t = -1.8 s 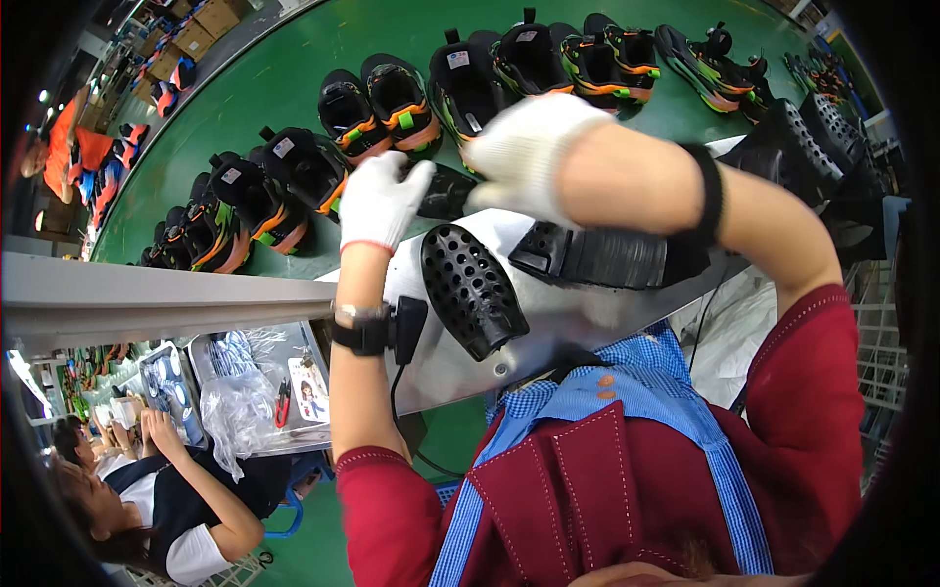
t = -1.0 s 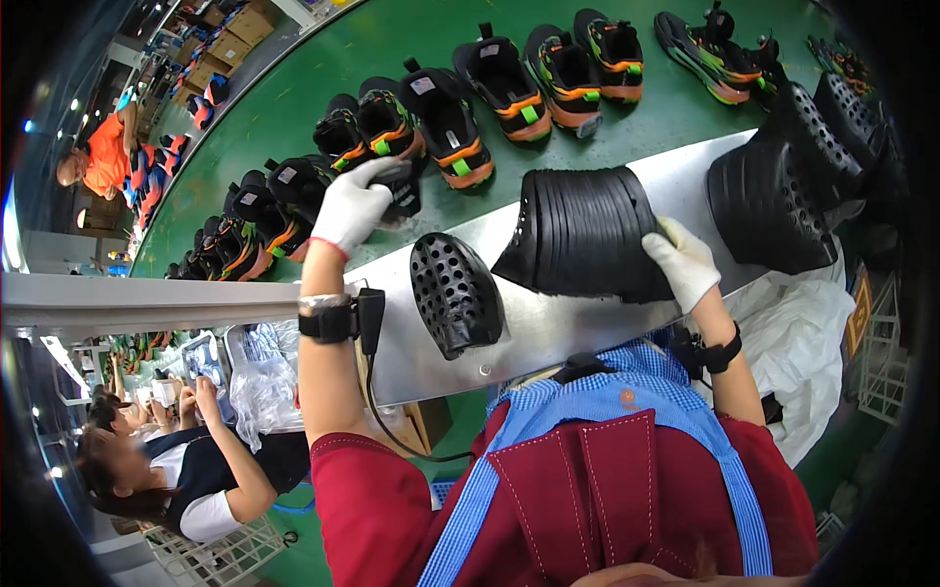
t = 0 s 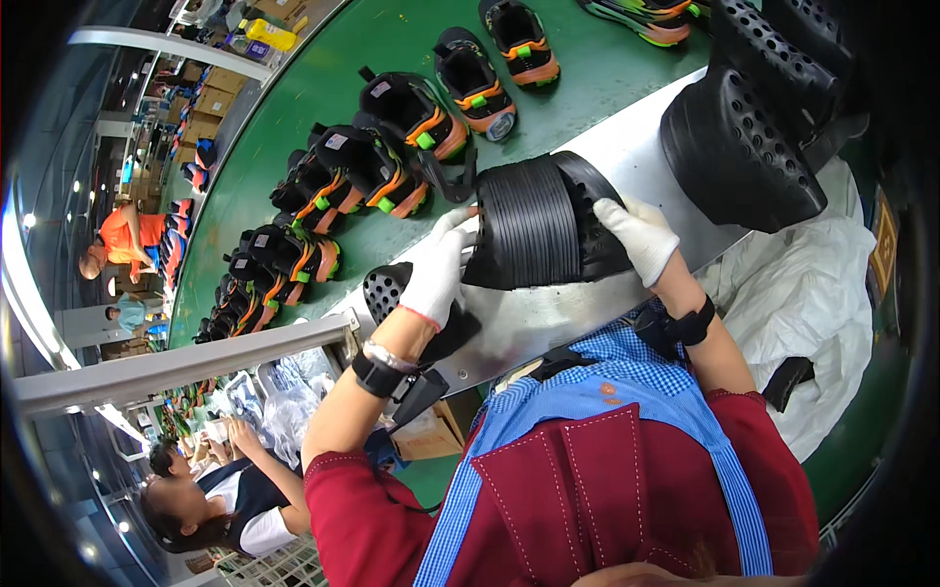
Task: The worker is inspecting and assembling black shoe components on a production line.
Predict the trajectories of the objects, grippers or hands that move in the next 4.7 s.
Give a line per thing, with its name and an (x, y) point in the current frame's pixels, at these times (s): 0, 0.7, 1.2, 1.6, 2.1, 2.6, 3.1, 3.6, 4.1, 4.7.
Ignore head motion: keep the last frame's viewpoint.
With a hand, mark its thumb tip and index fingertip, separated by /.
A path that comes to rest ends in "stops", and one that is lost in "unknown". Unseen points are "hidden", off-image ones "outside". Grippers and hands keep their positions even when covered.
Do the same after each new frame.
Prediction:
tall stack of black shoe inserts: (546, 220) (625, 189) (612, 168) (612, 168) (612, 168) (612, 168) (637, 159) (600, 162) (596, 152) (596, 152)
short stack of black shoe inserts: (411, 305) (411, 305) (411, 305) (411, 305) (411, 305) (538, 235) (593, 266) (593, 266) (572, 245) (581, 246)
black perforated shoe insert: (477, 232) (620, 189) (635, 180) hidden hidden hidden hidden hidden hidden hidden
black perforated shoe insert: (452, 173) (452, 173) (483, 152) (674, 174) (648, 190) (652, 195) (649, 170) (600, 155) (587, 141) (587, 141)
black sneaker with orange and green trim: (374, 169) (374, 169) (374, 169) (374, 169) (374, 169) (374, 169) (374, 169) (374, 169) (374, 169) (394, 135)
left hand: (476, 235)/(480, 214) (501, 243)/(520, 191) (464, 182)/(458, 166) (575, 109)/(657, 48) (369, 301)/(341, 266) (540, 246)/(478, 194) (628, 222)/(671, 162) (551, 166)/(587, 117) (405, 193)/(387, 166) (460, 132)/(451, 121)
right hand: (594, 203)/(585, 199) (668, 179)/(651, 168) (690, 177)/(688, 135) (694, 175)/(682, 163) (688, 251)/(697, 207) (688, 226)/(694, 184) (692, 160)/(665, 130) (682, 146)/(672, 116) (628, 302)/(605, 258) (630, 294)/(611, 268)

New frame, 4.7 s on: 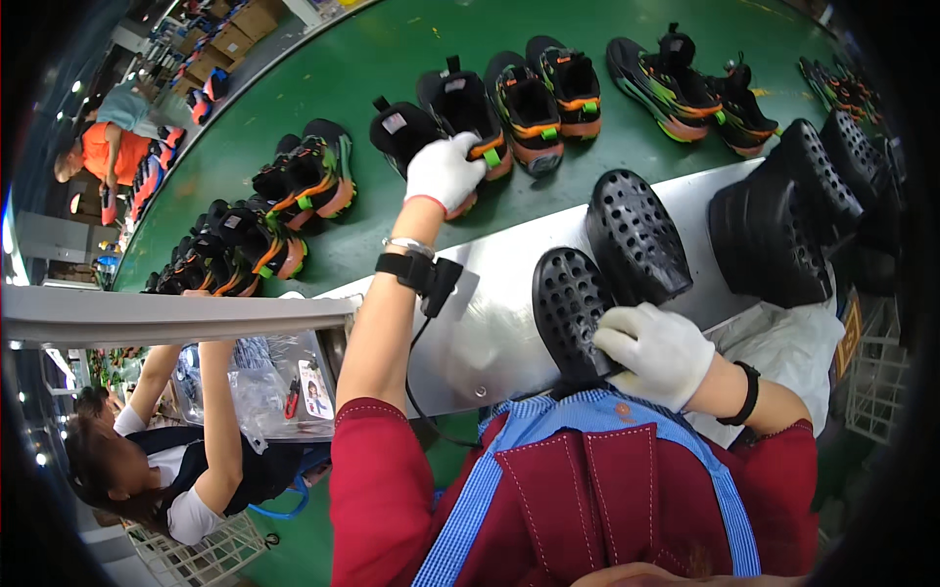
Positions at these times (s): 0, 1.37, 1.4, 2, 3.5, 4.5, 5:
short stack of black shoe inserts: (576, 313) (624, 295) stops
black perforated shoe insert: (642, 233) (642, 233) (642, 233) hidden (676, 225) (462, 154) (458, 116)
black perforated shoe insert: (576, 308) (440, 160) (439, 164) hidden hidden hidden hidden
black sneaker with orange and green trim: (416, 147) (394, 158) (391, 161) (387, 158) (360, 164) stops
black sneaker with orange and green trim: (464, 117) (464, 117) (464, 117) (464, 117) (450, 125) (405, 122) (412, 140)
left hand: (482, 163)/(474, 148) (451, 202)/(444, 182) (454, 202)/(447, 183) (472, 202)/(461, 200) (484, 163)/(465, 143) (424, 106)/(448, 103) (449, 150)/(423, 139)
right hand: (614, 370)/(603, 343) (490, 152)/(492, 146) (479, 153)/(489, 145) (443, 176)/(433, 169) (714, 278)/(707, 231) (492, 169)/(529, 140) (485, 121)/(509, 116)

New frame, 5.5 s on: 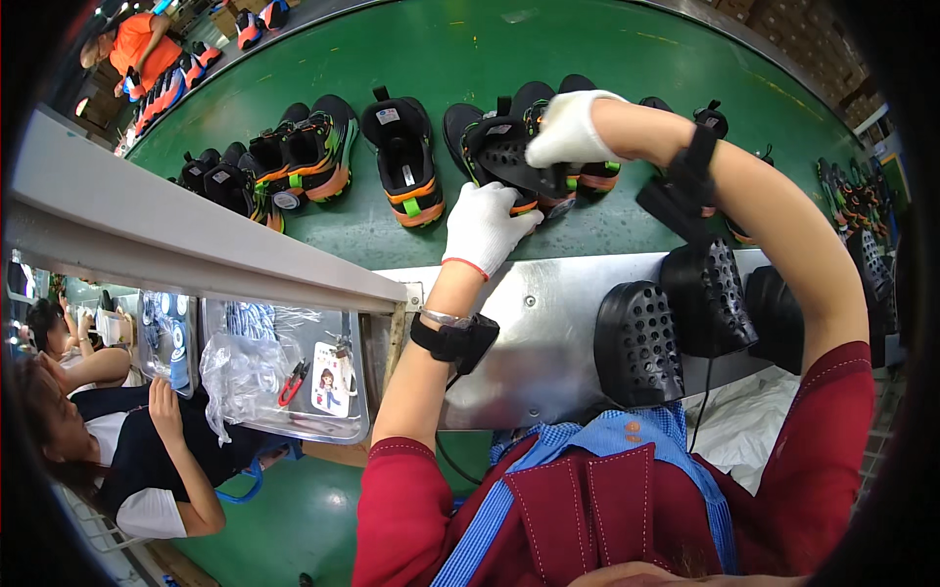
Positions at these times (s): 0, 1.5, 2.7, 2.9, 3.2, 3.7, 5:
black perforated shoe insert: hidden hidden (706, 341) (762, 312) (788, 268) (780, 209) (761, 211)
black sneaker with orange and green trim: (488, 158) hidden (463, 128) (440, 129) stops
black sneaker with orange and green trim: (693, 132) (693, 132) (693, 132) (693, 132) (693, 132) hidden (618, 153)
left hand: (536, 220)/(513, 209) (516, 224)/(507, 198) (500, 145)/(475, 96) (700, 134)/(658, 124) (804, 191)/(789, 160) (764, 81)/(760, 110) (665, 208)/(659, 211)
right hand: (547, 160)/(571, 157) (511, 216)/(512, 204) (713, 397)/(722, 351) (751, 382)/(788, 317) (797, 306)/(812, 254) (789, 247)/(788, 224) (776, 247)/(786, 242)

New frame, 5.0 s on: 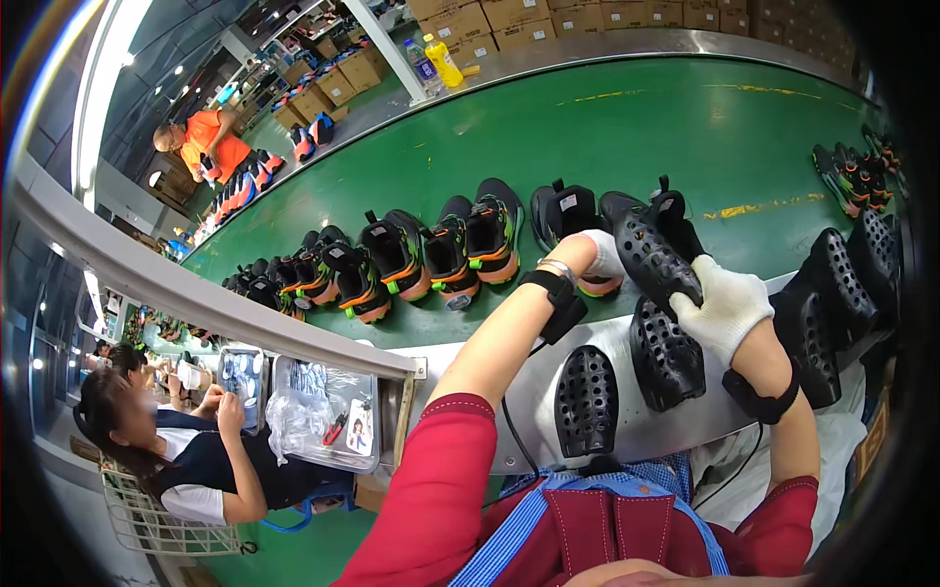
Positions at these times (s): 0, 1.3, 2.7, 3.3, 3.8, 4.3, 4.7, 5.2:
black perforated shoe insert: hidden hidden hidden (689, 335) (708, 359) (751, 293) (670, 259) (636, 206)
black perforated shoe insert: (656, 261) (569, 226) hidden hidden hidden hidden hidden hidden
black sneaker with orange and green trim: (570, 227) (554, 227) (553, 231) (525, 226) (510, 228) stops
black sneaker with orange and green trim: (664, 220) (664, 220) (664, 220) (664, 220) (650, 232) (629, 209) (679, 196) (679, 196)
left hand: (623, 269)/(614, 274) (609, 283)/(587, 293) (608, 291)/(590, 288) (544, 278)/(531, 244) (651, 292)/(655, 255) (624, 243)/(625, 210) (628, 209)/(674, 210) (624, 193)/(631, 184)
right hand: (680, 296)/(702, 284) (578, 227)/(593, 224) (569, 250)/(570, 240) (702, 420)/(711, 358) (701, 412)/(714, 362) (736, 347)/(765, 284) (685, 323)/(693, 252) (666, 259)/(688, 231)

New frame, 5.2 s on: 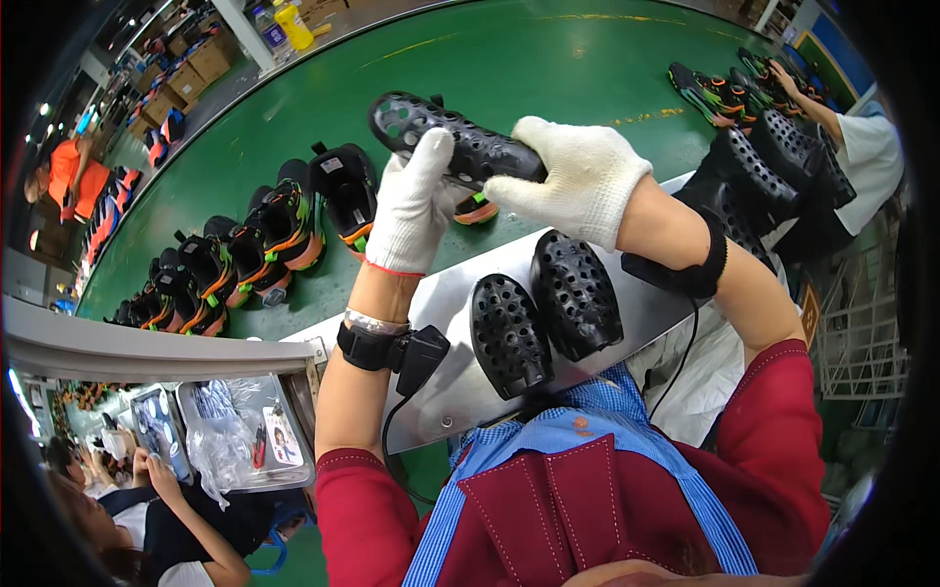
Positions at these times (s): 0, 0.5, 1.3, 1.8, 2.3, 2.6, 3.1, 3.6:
black perforated shoe insert: (455, 144) (476, 171) hidden hidden hidden hidden hidden hidden
black sneaker with orange and green trim: (463, 198) (428, 152) (435, 155) (435, 158) (432, 158) (433, 165) (421, 161) (403, 162)
left hand: (441, 132)/(453, 124) (479, 205)/(469, 184) (493, 218)/(471, 223) (488, 227)/(468, 221) (482, 221)/(457, 226) (476, 222)/(456, 226) (448, 191)/(417, 157) (432, 259)/(421, 228)
right hand: (498, 191)/(522, 160) (502, 180)/(537, 183) (453, 172)/(451, 169) (448, 166)/(447, 165) (446, 164)/(441, 158) (445, 164)/(450, 158) (724, 282)/(717, 250) (739, 405)/(736, 416)

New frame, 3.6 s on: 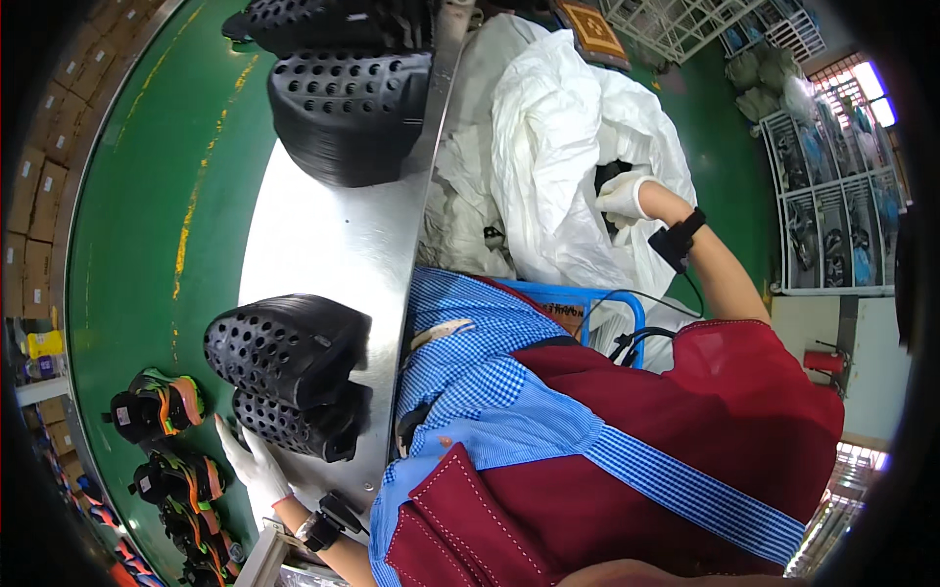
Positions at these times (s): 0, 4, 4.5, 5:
stack of black shoe inserts: hidden (614, 200) (622, 178) (546, 178)
right hand: (602, 206)/(612, 215) (624, 203)/(624, 205) (632, 167)/(631, 164) (606, 126)/(556, 125)

